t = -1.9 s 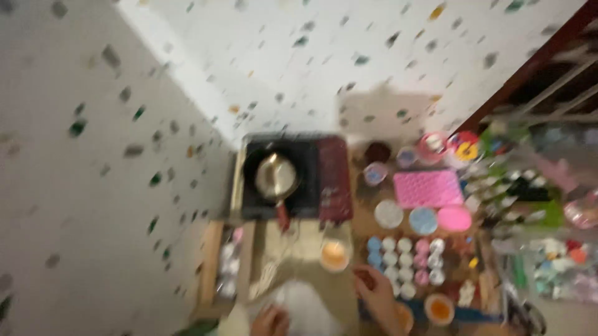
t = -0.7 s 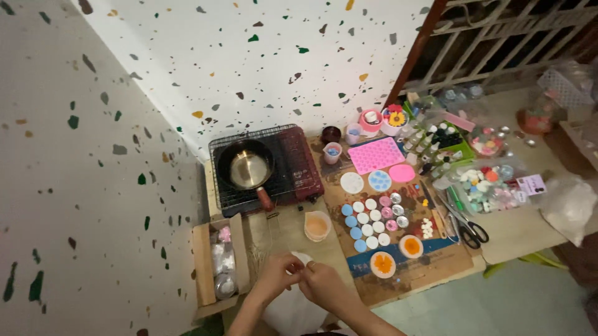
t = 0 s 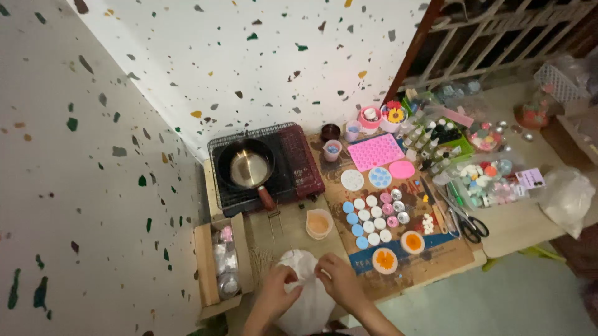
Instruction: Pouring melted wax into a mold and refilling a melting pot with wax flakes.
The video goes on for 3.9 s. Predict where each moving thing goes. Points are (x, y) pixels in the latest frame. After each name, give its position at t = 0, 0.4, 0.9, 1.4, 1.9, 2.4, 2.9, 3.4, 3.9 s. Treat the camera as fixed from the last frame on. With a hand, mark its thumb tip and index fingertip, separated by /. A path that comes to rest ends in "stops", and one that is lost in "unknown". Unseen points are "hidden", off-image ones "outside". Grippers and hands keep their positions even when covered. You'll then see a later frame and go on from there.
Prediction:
plastic bag of white wax flakes: (305, 297) (300, 293) (298, 289) (298, 291) (296, 291) (296, 287) (299, 280) (300, 287) (286, 286)
left hand: (300, 287)/(295, 279) (281, 286)/(281, 283) (257, 279)/(256, 277) (267, 266)/(261, 261) (256, 269)/(253, 265) (260, 272)/(260, 248) (256, 298)/(270, 256) (265, 298)/(272, 258) (251, 283)/(255, 246)
right hand: (319, 275)/(318, 273) (319, 280)/(313, 270) (340, 277)/(347, 281) (356, 268)/(355, 259) (335, 277)/(329, 273) outside/(317, 334) (316, 291)/(312, 290) (288, 296)/(294, 286) (284, 283)/(297, 290)

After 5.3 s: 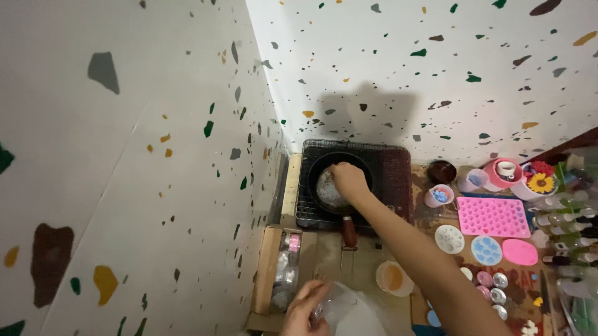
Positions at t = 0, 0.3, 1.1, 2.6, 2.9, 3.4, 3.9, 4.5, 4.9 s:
plastic bag of white wax flakes: (350, 314) (351, 313) (348, 310) outside outside (355, 331) (354, 308) stops
left hand: (321, 322)/(331, 287) (319, 322)/(331, 286) (323, 313)/(330, 288) outside/(344, 332) outside/(343, 322) outside/(338, 296) (340, 309)/(342, 305) (336, 318)/(341, 307) (337, 316)/(340, 304)
right hand: (334, 177)/(337, 176) (335, 178)/(336, 178) (338, 182)/(338, 178) outside outside (338, 259)/(346, 268) (338, 180)/(331, 173) (336, 182)/(335, 175) (342, 179)/(336, 171)

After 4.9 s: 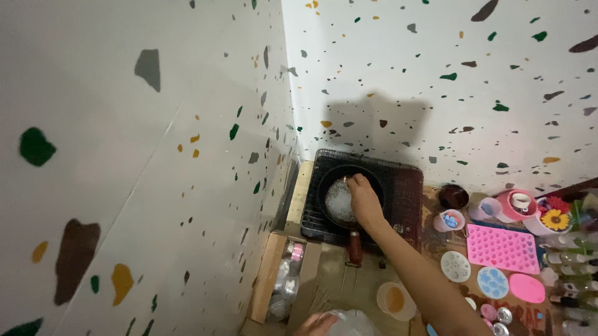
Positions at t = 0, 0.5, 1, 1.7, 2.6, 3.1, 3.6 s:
plastic bag of white wax flakes: (349, 324) outside outside outside (353, 325) stops
left hand: (334, 332)/(338, 320) outside/(334, 325) outside outside/(358, 324) (339, 325)/(347, 307) (337, 326)/(344, 310) (338, 324)/(342, 315)
right hand: (354, 194)/(349, 184) (357, 296)/(349, 298) outside outside (368, 175)/(363, 184) (350, 195)/(345, 189) (355, 195)/(344, 182)

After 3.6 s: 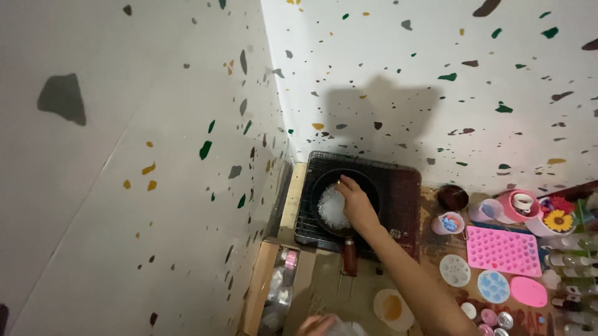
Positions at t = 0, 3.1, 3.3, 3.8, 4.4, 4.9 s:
plastic bag of white wax flakes: (346, 329) hidden hidden hidden outside outside
right hand: (347, 199)/(335, 185) (336, 202)/(334, 201) (340, 201)/(336, 200) (347, 198)/(342, 195) (347, 200)/(345, 193) outside/(388, 328)

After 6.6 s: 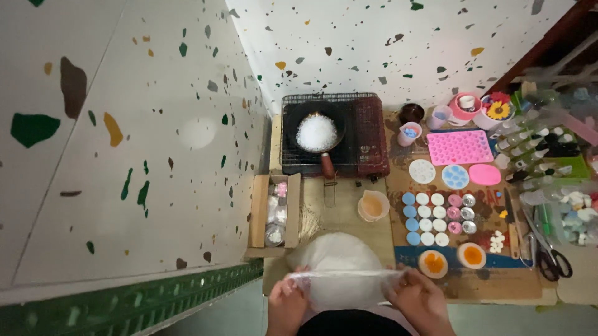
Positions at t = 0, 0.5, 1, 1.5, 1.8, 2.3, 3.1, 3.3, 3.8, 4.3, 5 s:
left hand: (286, 283)/(294, 277) (297, 285)/(298, 277) (319, 280)/(312, 279) (334, 268)/(331, 264) (329, 258)/(333, 256) (335, 269)/(333, 268) (326, 259)/(327, 257) (323, 249)/(326, 248) (329, 267)/(328, 268) (334, 265)/(334, 257) (341, 265)/(337, 263)
right hand: (412, 274)/(400, 266) (405, 301)/(397, 289) (338, 288)/(328, 273) (330, 278)/(327, 272) (330, 279)/(326, 272) (339, 260)/(345, 256) (335, 276)/(327, 266) (340, 280)/(342, 281) (334, 259)/(333, 252) (341, 263)/(338, 261) (343, 258)/(348, 255)

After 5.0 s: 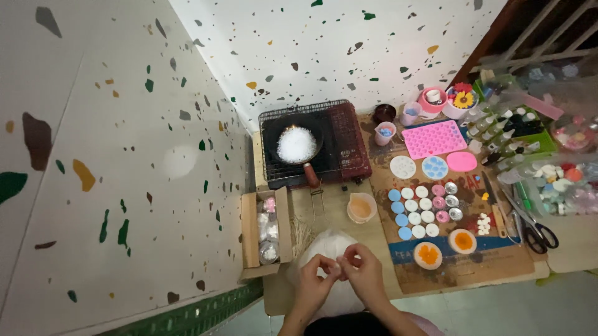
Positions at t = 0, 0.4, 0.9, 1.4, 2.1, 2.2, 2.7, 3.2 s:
right hand: (340, 263)/(344, 259) (343, 275)/(342, 258) (351, 282)/(349, 269) (341, 287)/(348, 292) (344, 281)/(346, 277) (343, 280)/(345, 276) (338, 279)/(338, 292) (343, 278)/(348, 289)

